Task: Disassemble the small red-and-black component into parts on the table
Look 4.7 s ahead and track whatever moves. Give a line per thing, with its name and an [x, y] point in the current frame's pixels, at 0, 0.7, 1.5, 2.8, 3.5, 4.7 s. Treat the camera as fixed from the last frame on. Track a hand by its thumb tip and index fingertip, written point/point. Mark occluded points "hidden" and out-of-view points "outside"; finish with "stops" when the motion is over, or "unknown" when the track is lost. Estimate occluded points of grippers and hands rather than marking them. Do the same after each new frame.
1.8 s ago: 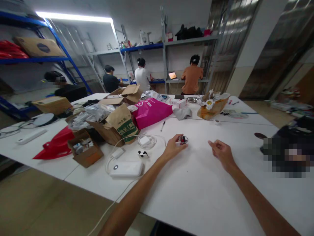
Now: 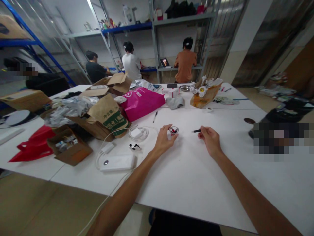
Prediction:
small black tube: [197, 131] [188, 138] [184, 140] [187, 140] [184, 140] hidden
tiny silver metal cap: hidden hidden hidden hidden [189, 136] [187, 147]
left hand: [177, 135]/[173, 125] [189, 144]/[189, 138] [183, 134]/[185, 145] [189, 143]/[188, 148] [189, 144]/[188, 142] [178, 151]/[175, 150]
right hand: [202, 127]/[201, 131] [192, 133]/[193, 138] [188, 139]/[189, 138] [190, 141]/[187, 138] [190, 139]/[190, 137] [188, 149]/[188, 148]

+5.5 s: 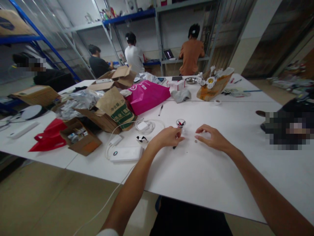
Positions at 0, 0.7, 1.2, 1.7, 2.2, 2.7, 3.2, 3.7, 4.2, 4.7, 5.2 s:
small red tube: hidden hidden hidden hidden hidden [177, 121] [176, 122] [179, 122] [190, 129] [192, 131] [191, 129]
left hand: [184, 140]/[179, 139] [181, 127]/[182, 126] [183, 127]/[182, 126] [184, 127]/[183, 126] [182, 126]/[181, 127] [173, 114]/[174, 116] [175, 115]/[176, 117] [180, 117]/[181, 119] [195, 131]/[197, 130] [194, 132]/[195, 132] [194, 130]/[192, 130]
right hand: [196, 137]/[197, 134] [200, 129]/[201, 129] [200, 129]/[201, 130] [200, 129]/[200, 130] [200, 129]/[201, 130] [201, 128]/[202, 130] [200, 129]/[201, 130] [200, 129]/[201, 130] [197, 130]/[197, 138] [196, 131]/[196, 137] [195, 132]/[193, 134]

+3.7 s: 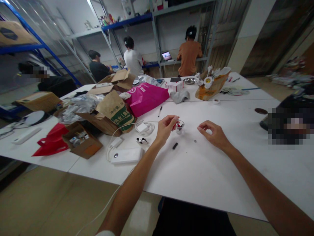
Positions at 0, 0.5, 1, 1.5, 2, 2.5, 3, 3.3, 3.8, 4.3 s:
small red tube: [177, 123] [188, 129] [191, 131] [189, 129] [190, 131] [189, 132] [191, 132] [190, 133] [189, 136] [182, 138]
tiny silver metal cap: hidden hidden hidden hidden hidden hidden hidden [194, 131] [202, 124] [200, 139]
left hand: [178, 117]/[179, 119] [193, 131]/[195, 130] [193, 131]/[194, 132] [192, 129]/[190, 130] [191, 130]/[192, 134] [191, 129]/[190, 138] [192, 129]/[191, 136] [193, 130]/[190, 138] [194, 133]/[190, 136] [183, 143]/[186, 143]
right hand: [198, 128]/[200, 129] [195, 130]/[196, 137] [194, 131]/[195, 137] [193, 132]/[192, 134] [194, 131]/[194, 136] [193, 133]/[192, 134] [194, 131]/[194, 133] [195, 133]/[194, 131] [202, 126]/[202, 124] [202, 142]/[200, 142]

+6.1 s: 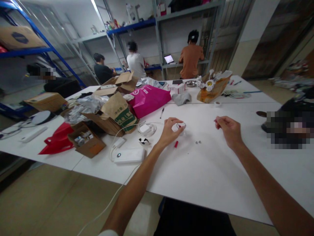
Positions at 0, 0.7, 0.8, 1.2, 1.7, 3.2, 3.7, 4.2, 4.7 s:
small black tube: hidden hidden hidden hidden hidden hidden [180, 125] [190, 131] [193, 134]
left hand: [184, 127]/[183, 124] [182, 127]/[181, 127] [182, 126]/[181, 126] [181, 126]/[182, 127] [181, 129]/[182, 128] [185, 130]/[184, 128] [180, 121]/[181, 121] [194, 133]/[198, 124] [194, 135]/[197, 136]
right hand: [216, 118]/[215, 122] [212, 119]/[212, 124] [212, 119]/[212, 124] [212, 120]/[211, 124] [211, 120]/[211, 125] [211, 120]/[210, 125] [211, 119]/[211, 125] [199, 130]/[200, 136] [195, 133]/[200, 142]

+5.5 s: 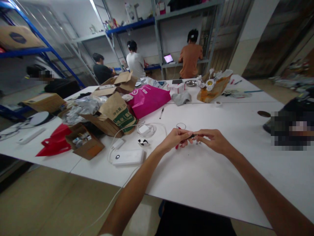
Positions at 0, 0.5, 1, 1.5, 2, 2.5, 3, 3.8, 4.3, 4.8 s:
small black tube: [192, 136] [192, 136] [191, 138] [192, 137] [187, 135] [184, 142] [181, 143] [175, 143] stops
small red tube: hidden hidden hidden hidden hidden [180, 130] hidden hidden hidden [176, 120]
tiny silver metal cap: hidden hidden hidden [197, 133] [203, 129] [204, 142] stops
left hand: [194, 133]/[195, 142] [196, 134]/[195, 140] [197, 135]/[196, 139] [195, 135]/[196, 141] [191, 132]/[193, 130] [188, 151]/[187, 147] [188, 138]/[184, 137] [185, 131]/[183, 131] [183, 131]/[184, 129] [172, 118]/[170, 113]
right hand: [195, 139]/[191, 136] [196, 136]/[195, 137] [195, 138]/[195, 135] [200, 136]/[200, 131] [204, 130]/[205, 127] [203, 143]/[204, 143] [211, 122]/[212, 129] [217, 119]/[214, 129] stops

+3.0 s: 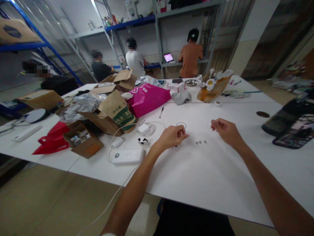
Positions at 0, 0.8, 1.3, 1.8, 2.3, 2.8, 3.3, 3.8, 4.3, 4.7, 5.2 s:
small red tube: hidden hidden hidden [176, 119] [183, 123] [199, 128] [195, 134] stops
left hand: [188, 137]/[184, 136] [185, 130]/[183, 130] [183, 130]/[184, 128] [173, 117]/[171, 112] [185, 123]/[182, 117] [195, 140]/[204, 135] [197, 138]/[196, 134] [193, 134]/[195, 133] [193, 134]/[195, 135] [193, 131]/[194, 135] [195, 135]/[195, 134]
right hand: [211, 122]/[212, 129] [217, 119]/[214, 128] [216, 119]/[213, 129] [218, 118]/[214, 128] [215, 120]/[213, 129] [202, 129]/[197, 129] [196, 133]/[193, 137] [198, 129]/[201, 140] [198, 132]/[200, 141] [197, 135]/[196, 133] [198, 133]/[197, 134]

